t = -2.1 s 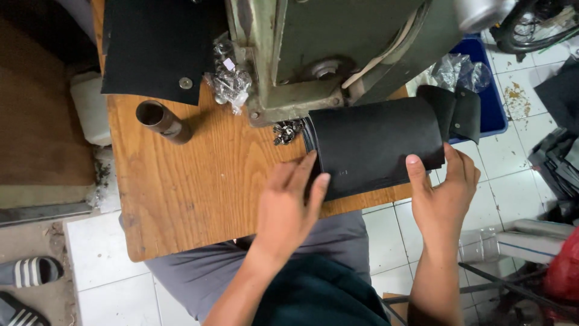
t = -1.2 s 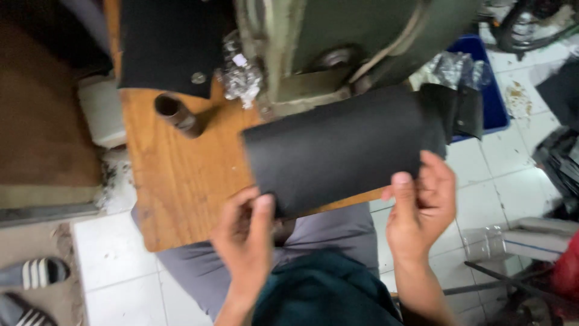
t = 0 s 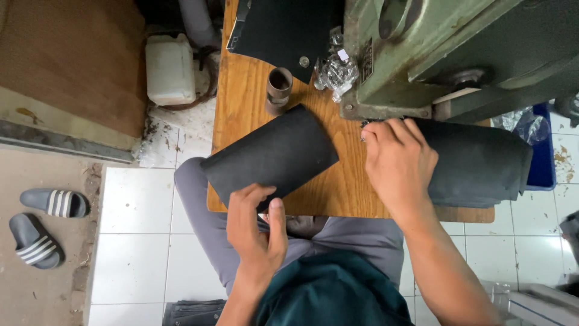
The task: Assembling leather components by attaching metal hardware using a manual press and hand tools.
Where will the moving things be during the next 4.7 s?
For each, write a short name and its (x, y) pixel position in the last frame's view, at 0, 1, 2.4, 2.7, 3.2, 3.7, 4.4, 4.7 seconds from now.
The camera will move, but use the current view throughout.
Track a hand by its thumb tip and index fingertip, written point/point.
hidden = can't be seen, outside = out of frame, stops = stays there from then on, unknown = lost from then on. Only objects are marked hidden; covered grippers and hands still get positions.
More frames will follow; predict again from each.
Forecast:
round metal snap fastener: hidden (304, 198) (279, 196) (258, 198) hidden hidden hidden (240, 211)
left hand: (278, 201)/(274, 191) (305, 204)/(303, 191) (226, 212)/(216, 208) (237, 218)/(224, 207) (240, 218)/(240, 206) (235, 217)/(242, 208) (230, 217)/(241, 211) (228, 215)/(232, 203)
right hand: (369, 131)/(369, 135) (315, 201)/(313, 189) (286, 197)/(279, 188) (264, 196)/(256, 190) (248, 209)/(246, 212) (255, 210)/(257, 193) (243, 214)/(242, 204) (245, 213)/(239, 206)

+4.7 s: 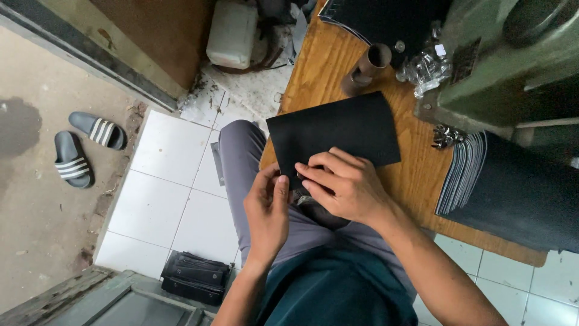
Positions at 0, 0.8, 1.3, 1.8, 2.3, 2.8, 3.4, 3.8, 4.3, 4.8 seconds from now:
round metal snap fastener: (299, 175) hidden hidden hidden hidden hidden hidden (281, 152) stops
left hand: (282, 177)/(286, 166) (285, 173)/(293, 157) (304, 150)/(303, 154) (309, 147)/(306, 153) (304, 147)/(300, 150) (291, 154)/(293, 156) (277, 168)/(290, 160) (235, 180)/(225, 162) (284, 191)/(287, 187) (354, 183)/(363, 182)
right hand: (302, 179)/(298, 170) (310, 170)/(303, 161) (318, 156)/(322, 173) (317, 157)/(320, 170) (312, 154)/(313, 164) (310, 169)/(307, 163) (407, 153)/(411, 139) (430, 143)/(442, 125) (425, 144)/(422, 131) (431, 155)/(442, 139)

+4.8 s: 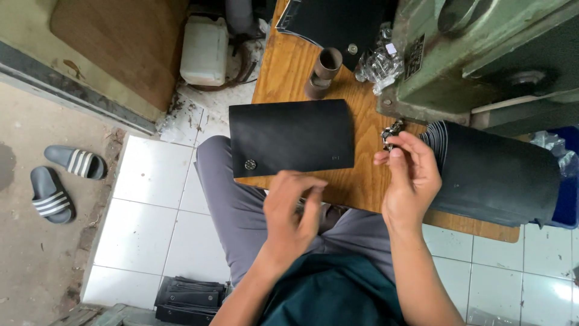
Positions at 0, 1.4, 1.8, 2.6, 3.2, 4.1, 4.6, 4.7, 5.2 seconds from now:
black leather panel: (291, 137) (291, 137) (291, 137) (291, 137) (291, 137) (291, 137) (292, 133) (292, 132) (299, 146)
round metal snap fastener: (389, 148) (346, 172) (352, 173) (342, 163) (350, 174) (357, 175) (366, 147) (355, 145) (352, 163)
small metal snap half: hidden (346, 171) (351, 174) (381, 143) (384, 136) stops
left hand: (318, 184)/(326, 182) (357, 176)/(349, 165) (354, 173)/(351, 170) (336, 163)/(338, 167) (348, 174)/(347, 163) (350, 173)/(358, 170) (314, 178)/(317, 169) (311, 180)/(315, 172) (307, 208)/(308, 223)
right hand: (394, 150)/(402, 133) (352, 173)/(350, 163) (356, 168)/(351, 169) (390, 145)/(389, 139) (347, 184)/(349, 172) (357, 182)/(354, 167) (362, 152)/(365, 141) (355, 148)/(358, 139) (357, 168)/(354, 156)

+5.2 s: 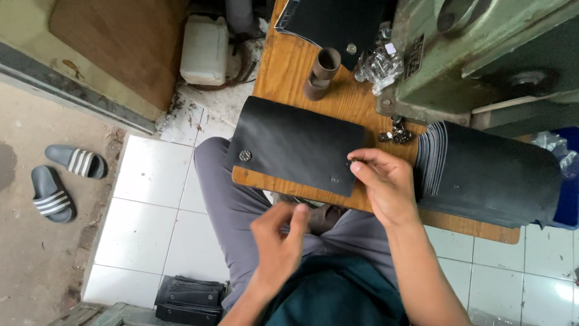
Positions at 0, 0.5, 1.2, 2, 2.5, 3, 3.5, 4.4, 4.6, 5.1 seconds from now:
black leather panel: (297, 147) (265, 148) (272, 147) (280, 144) (310, 139) (259, 150) (256, 154) (268, 150) (259, 144) (262, 145)
round metal snap fastener: (245, 156) (209, 156) (232, 142) (246, 136) (290, 149) (208, 142) (205, 153) (222, 138) (224, 129) (220, 144)
round metal snap fastener: (349, 164) (345, 198) (314, 206) (314, 203) (312, 203) (290, 193) (297, 190) (308, 186) hidden hidden
left hand: (304, 209)/(305, 224) (290, 187)/(301, 193) (289, 187)/(303, 211) (287, 188)/(305, 205) (299, 190)/(303, 212) (263, 179)/(283, 205) (271, 180)/(285, 217) (271, 192)/(280, 222) (299, 184)/(300, 177) (302, 174)/(292, 180)
right hand: (355, 169)/(352, 157) (335, 202)/(340, 190) (312, 203)/(310, 199) (313, 201)/(314, 197) (313, 198)/(320, 199) (295, 193)/(289, 194) (298, 195)/(296, 184) (316, 189)/(305, 187) (328, 177)/(319, 181) (319, 173)/(308, 181)

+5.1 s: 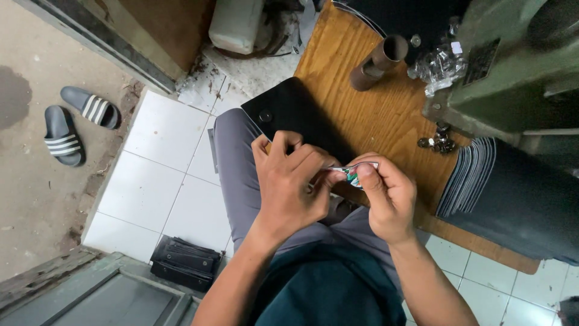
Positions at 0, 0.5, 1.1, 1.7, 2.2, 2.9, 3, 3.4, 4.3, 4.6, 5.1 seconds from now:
black leather panel: (306, 125) (310, 120) (316, 132) (319, 135) (321, 136) (321, 136) (323, 138) (313, 137) (309, 127) stops
round metal snap fastener: (265, 116) (270, 108) (277, 106) (276, 116) (274, 124) (274, 125) (272, 129) (276, 128) (271, 132) (270, 129) (270, 134)
round metal snap fastener: hidden hidden (348, 189) (351, 198) (346, 193) (354, 191) (359, 186) (371, 188) hidden hidden hidden
left hand: (349, 164)/(335, 168) (348, 160)/(336, 161) (340, 168)/(335, 174) (338, 173)/(336, 178) (331, 165)/(336, 175) (339, 168)/(340, 177) (341, 172)/(346, 174) (356, 170)/(361, 181) (352, 166)/(346, 163) (356, 167)/(344, 168) (350, 171)/(340, 172)
right hand: (361, 165)/(344, 172) (362, 162)/(345, 166) (346, 191)/(346, 172) (351, 196)/(350, 194) (346, 189)/(344, 189) (353, 186)/(354, 186) (365, 209)/(360, 184) (365, 199)/(371, 183) (370, 179)/(355, 179) (364, 179)/(354, 177) (360, 181)/(350, 176)

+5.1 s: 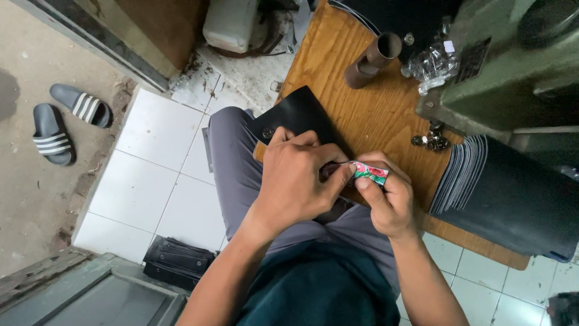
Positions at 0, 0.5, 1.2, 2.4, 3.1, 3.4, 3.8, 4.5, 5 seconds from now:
round metal snap fastener: (268, 132) (265, 127) (266, 127) (272, 104) (279, 94) (278, 98) (279, 96) (278, 91) (274, 96)
round metal snap fastener: hidden hidden hidden (342, 170) (316, 186) (313, 191) (311, 192) (306, 185) (304, 188)
left hand: (349, 169)/(338, 171) (345, 165)/(342, 161) (348, 165)/(343, 160) (324, 153)/(330, 157) (298, 171)/(308, 185) (296, 174)/(305, 188) (294, 173)/(302, 190) (286, 169)/(297, 181) (289, 177)/(290, 177)
right hand: (358, 179)/(348, 175) (358, 178)/(347, 175) (350, 171)/(352, 185) (352, 165)/(344, 164) (320, 203)/(317, 185) (314, 189)/(314, 181) (311, 188)/(328, 185) (309, 186)/(332, 176) (306, 190)/(332, 180)

